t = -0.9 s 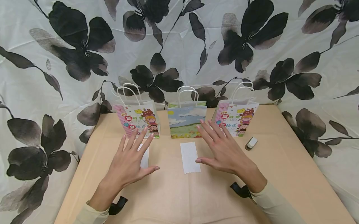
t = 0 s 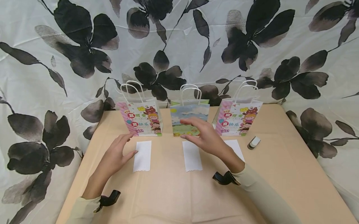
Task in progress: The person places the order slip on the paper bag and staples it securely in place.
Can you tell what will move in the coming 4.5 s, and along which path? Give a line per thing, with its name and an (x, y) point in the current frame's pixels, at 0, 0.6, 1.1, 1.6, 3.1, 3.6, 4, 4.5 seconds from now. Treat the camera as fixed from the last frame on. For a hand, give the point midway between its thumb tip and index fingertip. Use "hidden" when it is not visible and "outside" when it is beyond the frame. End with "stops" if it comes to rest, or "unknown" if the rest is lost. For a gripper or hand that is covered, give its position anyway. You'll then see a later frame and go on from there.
white paper order slip: (143, 156) (143, 156) (143, 156) (143, 156) (138, 121) stops
left hand: (133, 144) (134, 144) (136, 143) (137, 145) (129, 113) (129, 111) (127, 110) (126, 107)
right hand: (180, 130) (159, 120) (150, 117) (148, 116) (144, 103) (139, 106) stops

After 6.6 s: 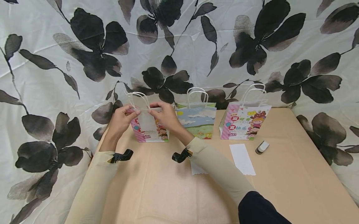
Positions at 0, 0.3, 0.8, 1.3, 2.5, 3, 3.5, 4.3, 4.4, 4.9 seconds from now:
small white and black stapler: (262, 147) (262, 147) (262, 147) (262, 147) (262, 147) (262, 147) (262, 149) (261, 148) (261, 148) (254, 143)
right hand: (146, 109) (148, 107) (169, 119) (205, 126) (253, 134) (259, 142) (260, 149) (260, 149) (260, 149) (254, 144)

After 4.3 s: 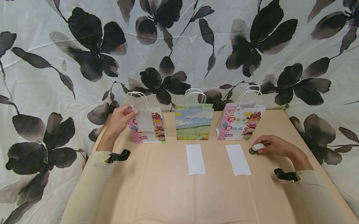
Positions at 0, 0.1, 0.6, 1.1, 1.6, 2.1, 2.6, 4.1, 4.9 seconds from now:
small white and black stapler: (257, 148) (256, 147) (250, 143) (246, 139) (242, 133) (234, 131) (223, 129) (170, 108) (158, 96)
right hand: (256, 149) (256, 149) (250, 144) (246, 138) (241, 133) (233, 130) (222, 127) (166, 105) (156, 92)

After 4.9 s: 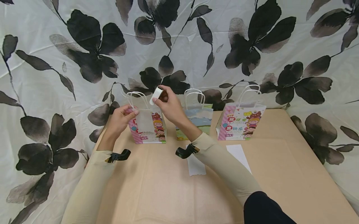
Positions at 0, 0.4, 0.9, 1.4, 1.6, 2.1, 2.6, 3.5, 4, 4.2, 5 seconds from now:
small white and black stapler: (158, 96) (153, 95) (143, 100) (141, 103) (139, 103) stops
right hand: (155, 92) (151, 93) (143, 97) (140, 97) (140, 97) (139, 98) (141, 95) (141, 97) (139, 107) stops

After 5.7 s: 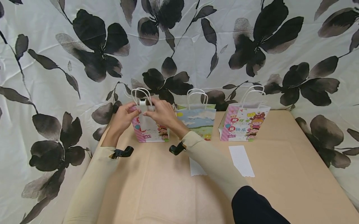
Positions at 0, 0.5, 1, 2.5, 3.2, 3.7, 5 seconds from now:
small white and black stapler: (143, 107) (144, 107) (144, 106) (151, 95) (160, 95) (185, 111) (248, 137)
left hand: (140, 108) (139, 108) (140, 108) (141, 108) (140, 107) (139, 106) (123, 124)
right hand: (143, 109) (145, 109) (144, 109) (148, 97) (156, 96) (180, 110) (247, 138)

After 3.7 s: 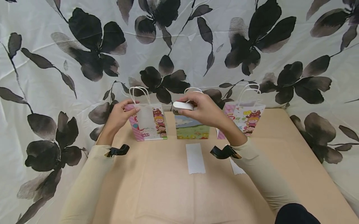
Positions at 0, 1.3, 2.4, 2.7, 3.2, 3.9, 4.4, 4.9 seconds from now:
small white and black stapler: (183, 108) (245, 134) (259, 148) stops
left hand: (137, 106) (120, 123) (153, 136) (162, 138) (174, 141) (185, 145) (186, 145) (189, 147)
right hand: (177, 109) (243, 135) (258, 149) (258, 148) (241, 139) (223, 131) (219, 130) (216, 128)

